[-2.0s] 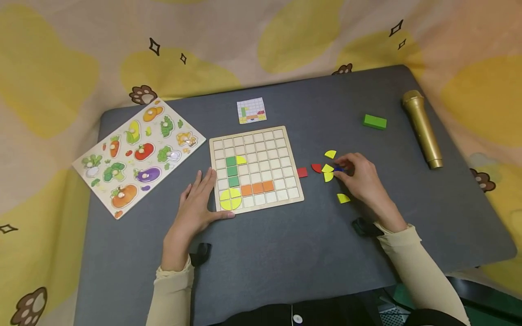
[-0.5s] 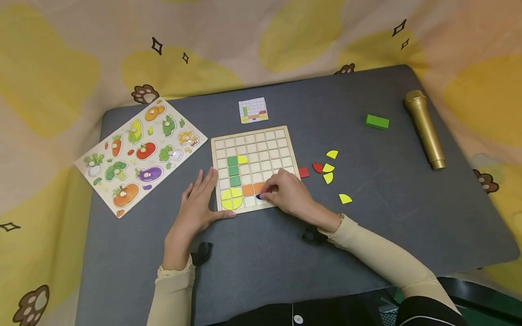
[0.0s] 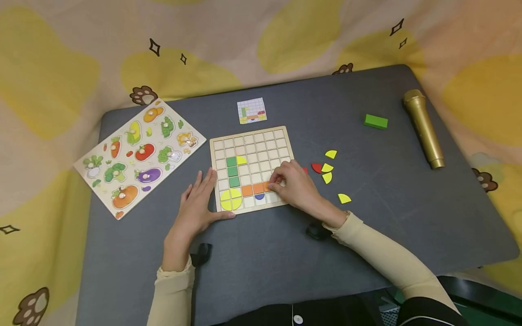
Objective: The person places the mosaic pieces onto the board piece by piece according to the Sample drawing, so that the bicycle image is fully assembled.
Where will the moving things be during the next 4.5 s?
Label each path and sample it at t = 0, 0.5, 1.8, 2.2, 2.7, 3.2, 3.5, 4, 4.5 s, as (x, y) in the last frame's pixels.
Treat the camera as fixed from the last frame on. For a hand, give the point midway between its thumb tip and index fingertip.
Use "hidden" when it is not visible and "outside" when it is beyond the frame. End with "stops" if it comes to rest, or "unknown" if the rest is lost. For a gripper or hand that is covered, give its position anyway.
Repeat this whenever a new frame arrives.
yellow quarter-circle mosaic piece: (327, 168) (326, 168) (315, 168) (292, 172) (280, 185) stops
yellow quarter-circle mosaic piece: (327, 177) (327, 177) (327, 177) (327, 177) (327, 177) (327, 177) (334, 176) (315, 176) (291, 182)
right hand: (267, 187) (311, 170) (310, 168) (288, 174) (278, 183) (312, 175) (331, 177) (309, 178) (288, 181)

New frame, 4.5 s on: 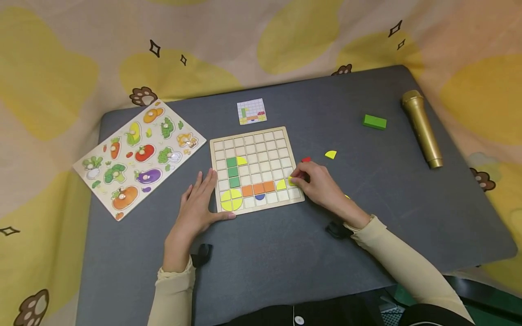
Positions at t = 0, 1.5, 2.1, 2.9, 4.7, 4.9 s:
yellow quarter-circle mosaic piece: (330, 155) (332, 159) (319, 169) (282, 194) stops
yellow quarter-circle mosaic piece: (347, 197) (347, 197) (347, 197) (347, 197) (327, 199) (311, 195)
right hand: (288, 181) (327, 160) (310, 171) (279, 195) (324, 198) (310, 192)

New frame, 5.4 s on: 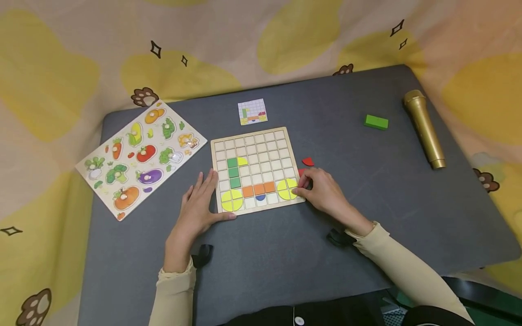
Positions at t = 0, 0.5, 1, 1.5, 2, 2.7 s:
red square mosaic piece: (302, 172) (303, 172) (299, 165) (288, 173) stops
red quarter-circle mosaic piece: (308, 162) (308, 162) (308, 162) (308, 161) (308, 161) (284, 170)
right hand: (294, 191) (299, 173) (296, 166) (286, 171) (302, 161) (279, 168)

